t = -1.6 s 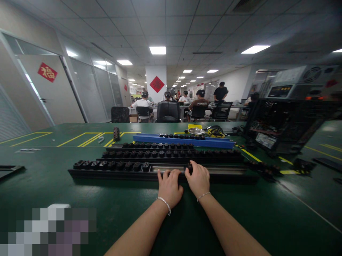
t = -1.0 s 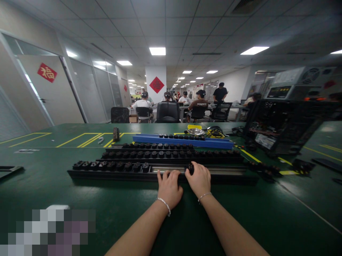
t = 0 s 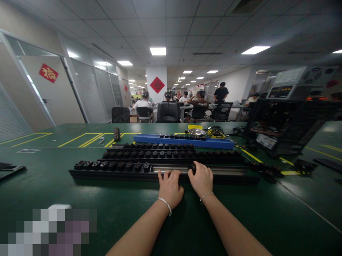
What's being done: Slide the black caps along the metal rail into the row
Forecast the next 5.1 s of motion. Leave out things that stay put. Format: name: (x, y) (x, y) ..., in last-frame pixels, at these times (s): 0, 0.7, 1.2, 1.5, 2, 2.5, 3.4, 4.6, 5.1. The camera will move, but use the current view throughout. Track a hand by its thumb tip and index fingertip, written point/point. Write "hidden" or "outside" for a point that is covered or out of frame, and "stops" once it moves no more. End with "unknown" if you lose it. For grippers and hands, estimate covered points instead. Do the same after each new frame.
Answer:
black cap: (194, 169) (195, 168) (196, 168) (196, 168) (197, 168) (198, 168) (201, 167) stops
right hand: (192, 169)/(194, 163) (194, 170)/(195, 162) (195, 170)/(196, 162) (195, 170)/(196, 162) (196, 170)/(197, 162) (197, 170)/(198, 162) (200, 170)/(201, 162) stops

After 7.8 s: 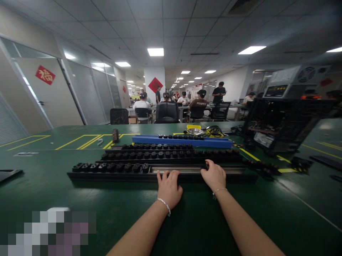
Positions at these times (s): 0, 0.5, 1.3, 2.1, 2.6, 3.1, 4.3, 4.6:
black cap: (207, 166) (209, 166) (210, 166) (212, 166) (214, 166) (216, 167) stops
right hand: (206, 170)/(206, 161) (206, 169)/(208, 160) (208, 170)/(209, 162) (211, 170)/(211, 162) (212, 169)/(213, 162) (213, 170)/(214, 162) stops

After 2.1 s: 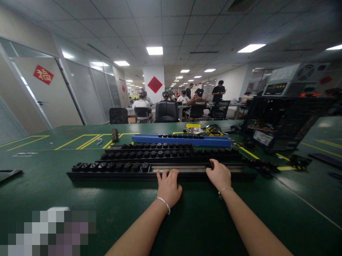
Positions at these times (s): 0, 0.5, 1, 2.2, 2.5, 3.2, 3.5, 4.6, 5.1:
black cap: (212, 165) (214, 165) (215, 165) (217, 165) (217, 165) (218, 165) (219, 165) stops
right hand: (210, 168)/(210, 161) (212, 168)/(212, 160) (212, 168)/(213, 161) (214, 168)/(215, 160) (215, 168)/(215, 161) (216, 168)/(216, 161) (217, 168)/(217, 161) stops

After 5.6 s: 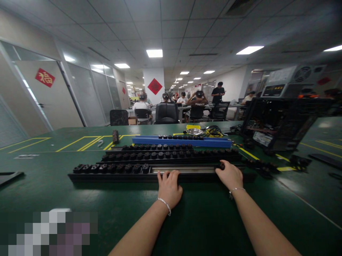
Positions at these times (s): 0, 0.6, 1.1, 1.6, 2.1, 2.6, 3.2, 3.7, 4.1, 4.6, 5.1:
black cap: (222, 166) (223, 165) (224, 165) (225, 166) (226, 165) (227, 166) (228, 166) (230, 166) stops
right hand: (219, 168)/(221, 162) (220, 168)/(221, 161) (221, 168)/(221, 162) (222, 168)/(222, 161) (224, 169)/(224, 161) (224, 168)/(225, 162) (226, 168)/(226, 162) (226, 168)/(226, 160) stops

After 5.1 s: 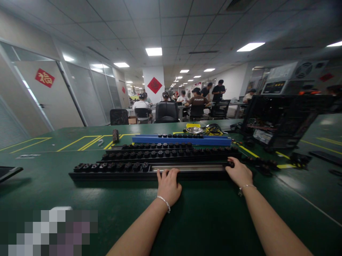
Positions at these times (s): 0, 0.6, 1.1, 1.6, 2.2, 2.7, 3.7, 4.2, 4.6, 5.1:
black cap: (232, 164) (234, 164) (234, 164) (235, 164) (237, 165) (239, 165) (242, 165) (243, 166) (245, 166) (246, 166)
right hand: (228, 166)/(228, 158) (230, 166)/(231, 160) (230, 166)/(231, 160) (231, 166)/(233, 160) (233, 166)/(234, 160) (235, 166)/(236, 161) (238, 167)/(239, 161) (238, 167)/(240, 162) (239, 167)/(241, 162) (241, 167)/(243, 162)

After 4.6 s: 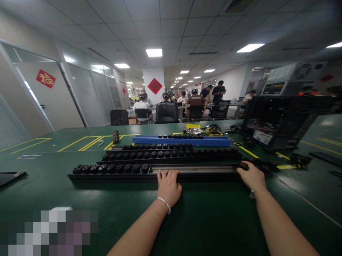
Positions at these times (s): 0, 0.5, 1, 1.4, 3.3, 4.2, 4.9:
black cap: (245, 166) (247, 167) (249, 166) (254, 166) (262, 169) hidden hidden
left hand: (177, 184)/(180, 174) (177, 184)/(180, 174) (177, 184)/(180, 174) (178, 184)/(180, 173) (177, 184)/(181, 174) (163, 170)/(160, 163) (158, 170)/(157, 164)
right hand: (239, 168)/(241, 163) (241, 168)/(243, 163) (244, 168)/(246, 162) (247, 168)/(249, 162) (260, 170)/(261, 167) (273, 165)/(276, 164) (215, 168)/(213, 164)

